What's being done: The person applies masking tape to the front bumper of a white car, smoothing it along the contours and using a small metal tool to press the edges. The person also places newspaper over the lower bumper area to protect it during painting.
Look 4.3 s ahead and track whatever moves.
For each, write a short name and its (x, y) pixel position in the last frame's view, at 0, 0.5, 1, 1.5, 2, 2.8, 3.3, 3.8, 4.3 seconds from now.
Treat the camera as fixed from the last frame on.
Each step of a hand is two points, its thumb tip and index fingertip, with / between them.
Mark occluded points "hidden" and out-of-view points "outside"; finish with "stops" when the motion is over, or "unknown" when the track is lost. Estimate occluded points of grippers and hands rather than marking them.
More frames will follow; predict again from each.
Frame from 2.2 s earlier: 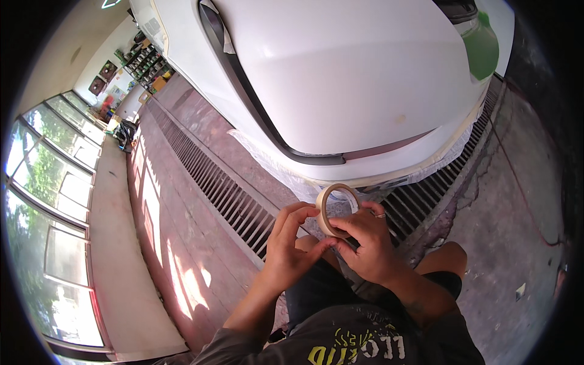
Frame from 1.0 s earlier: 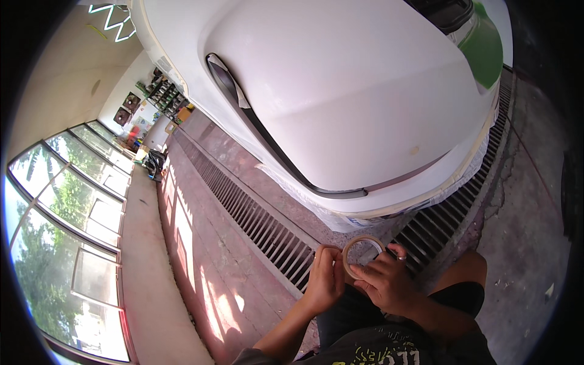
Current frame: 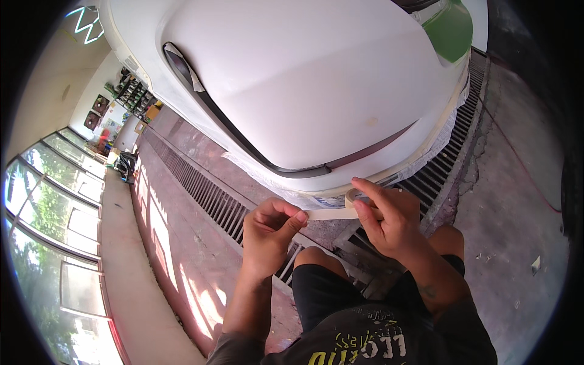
roll of beige masking tape: (362, 203) (363, 194) (355, 138) (331, 138) (322, 156) (321, 160) (317, 162) (316, 164) (311, 166)
strip of beige masking tape: (328, 214) (326, 221) (225, 124) (222, 117) (226, 133) (229, 102) (226, 104) (231, 107) (230, 109)
left hand: (303, 213)/(297, 214) (282, 225)/(274, 230) (195, 106)/(181, 101) (191, 124)/(197, 108) (195, 130)/(202, 122) (200, 75)/(202, 71) (191, 76)/(195, 71) (202, 82)/(201, 78) (202, 88)/(203, 83)
right hand: (358, 203)/(356, 179) (394, 185)/(390, 170) (259, 164)/(267, 144) (251, 142)/(262, 143) (252, 160)/(259, 158) (256, 133)/(260, 131) (257, 135)/(257, 136) stops

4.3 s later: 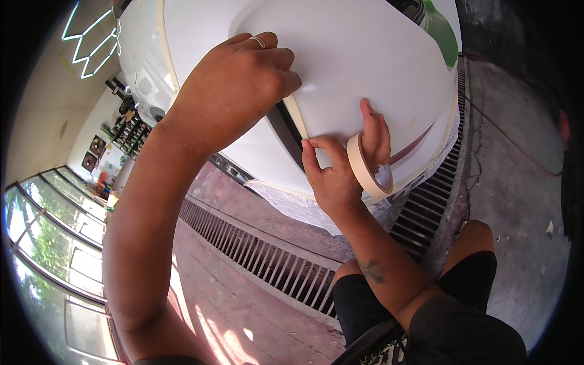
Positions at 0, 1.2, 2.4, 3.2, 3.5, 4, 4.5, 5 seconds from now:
roll of beige masking tape: (370, 166) (363, 165) (445, 212) (455, 205) (457, 202) (457, 200) (460, 201) (518, 211)
left hand: (272, 90)/(276, 84) (261, 85)/(261, 87) (263, 112)/(259, 122) (249, 119)/(236, 132) (253, 108)/(232, 108) (253, 101)/(209, 84) (275, 154)/(238, 144) (235, 155)/(199, 155)
right hand: (310, 144)/(317, 146) (302, 147)/(309, 147) (419, 222)/(422, 217) (432, 212)/(435, 209) (434, 209)/(437, 206) (435, 207)/(438, 203) (438, 207)/(440, 204) (503, 196)/(505, 193)

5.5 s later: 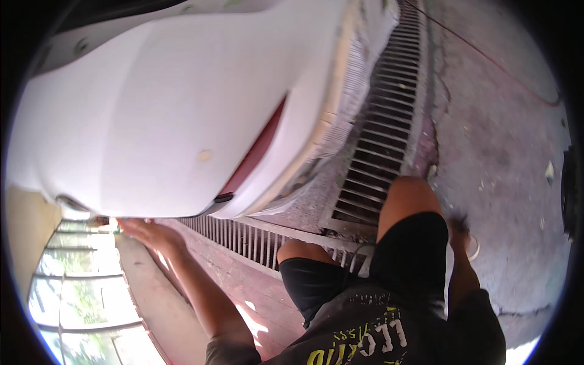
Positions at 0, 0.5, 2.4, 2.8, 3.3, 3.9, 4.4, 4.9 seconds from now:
roll of beige masking tape: (471, 246) (429, 178) (224, 285) (222, 286) (223, 287) (213, 291) (172, 241) (174, 238)
small thin metal tool: (455, 222) (293, 261) (124, 207) (129, 207) (149, 219) (181, 232) (473, 174) hidden
left hand: (126, 221)/(118, 217) (143, 206)/(125, 215) (203, 287)/(215, 288) (201, 288)/(213, 289) (201, 290)/(213, 290) (179, 286)/(197, 286) (150, 230)/(102, 220) (154, 228)/(102, 217)
right hand: (456, 226)/(463, 225) (401, 205)/(391, 181) (130, 231)/(123, 213) (133, 229)/(128, 213) (156, 230)/(155, 224) (211, 243)/(200, 221) (475, 182)/(474, 179) (466, 207)/(469, 201)

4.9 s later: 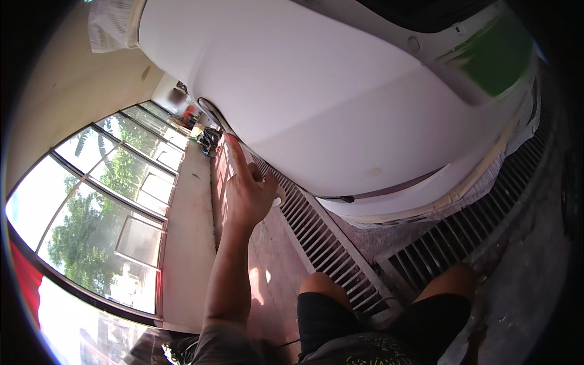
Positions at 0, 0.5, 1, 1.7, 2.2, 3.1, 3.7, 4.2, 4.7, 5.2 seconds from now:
roll of beige masking tape: (277, 196) (258, 205) (313, 245) (336, 252) (336, 267) (354, 252) (341, 274) (357, 241) (338, 226) (339, 212)
strip of beige masking tape: hidden hidden hidden hidden hidden (332, 259) (276, 280) (275, 226) (262, 192) (268, 170)
left hand: (264, 176)/(224, 137) (234, 187)/(198, 169) (269, 228)/(266, 215) (332, 270)/(320, 260) (320, 273)/(317, 263) (313, 261)/(311, 262) (259, 280)/(252, 276) (248, 216)/(252, 216) (237, 180)/(241, 181) (240, 158)/(248, 155)
right hand: (479, 327)/(484, 324) (491, 272)/(496, 265) (320, 270)/(320, 256) (333, 274)/(327, 263) (328, 288)/(328, 276) (353, 250)/(350, 236) (334, 274)/(332, 269) (304, 266)/(297, 265) (290, 203)/(287, 200) (294, 187)/(297, 189)

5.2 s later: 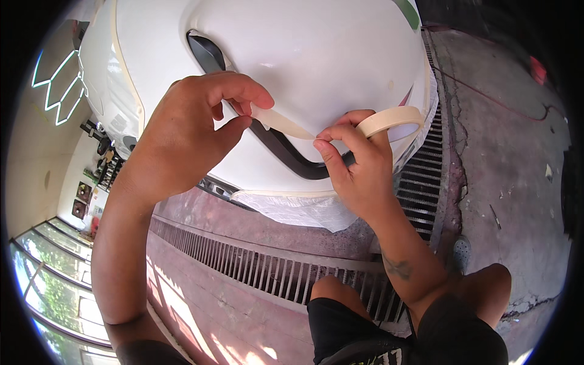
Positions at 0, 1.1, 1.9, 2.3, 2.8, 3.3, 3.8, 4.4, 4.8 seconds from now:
roll of beige masking tape: (391, 125) (377, 159) (374, 160) (371, 155) (367, 158) (369, 162) (366, 162) (355, 169) (356, 168)
strip of beige masking tape: (284, 125) (293, 137) (289, 138) (287, 136) (287, 134) (283, 136) (281, 138) (274, 143) (279, 142)
left hand: (239, 120)/(259, 101) (258, 116)/(272, 111) (256, 129)/(270, 121) (255, 128)/(265, 118) (258, 119)/(266, 110) (252, 124)/(265, 114) (245, 124)/(263, 116) (232, 132)/(254, 122) (241, 134)/(262, 121)
right hand: (316, 146)/(324, 142) (311, 159)/(317, 158) (308, 158)/(316, 150) (306, 159)/(314, 157) (301, 162)/(308, 163) (299, 159)/(310, 159) (297, 161)/(306, 163) (290, 169)/(302, 164) (294, 166)/(304, 164)

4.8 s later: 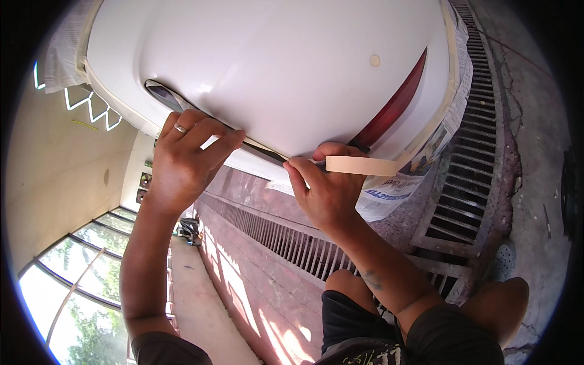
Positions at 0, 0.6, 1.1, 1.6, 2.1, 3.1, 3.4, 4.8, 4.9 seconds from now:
roll of beige masking tape: (361, 166) (359, 169) (360, 165) (358, 168) (358, 165) (348, 172) (364, 175) (442, 155) (443, 154)
left hand: (225, 148)/(236, 136) (221, 153)/(238, 139) (223, 145)/(238, 132) (224, 148)/(236, 139) (220, 145)/(236, 133) (217, 154)/(235, 135) (220, 146)/(236, 136) (261, 171)/(258, 155) (247, 161)/(245, 140)
right hand: (291, 169)/(298, 167) (292, 165)/(299, 165) (290, 164)/(295, 163) (295, 166)/(300, 166) (292, 164)/(298, 165) (295, 176)/(296, 170) (294, 178)/(300, 170) (364, 138)/(372, 134) (365, 136)/(374, 132)

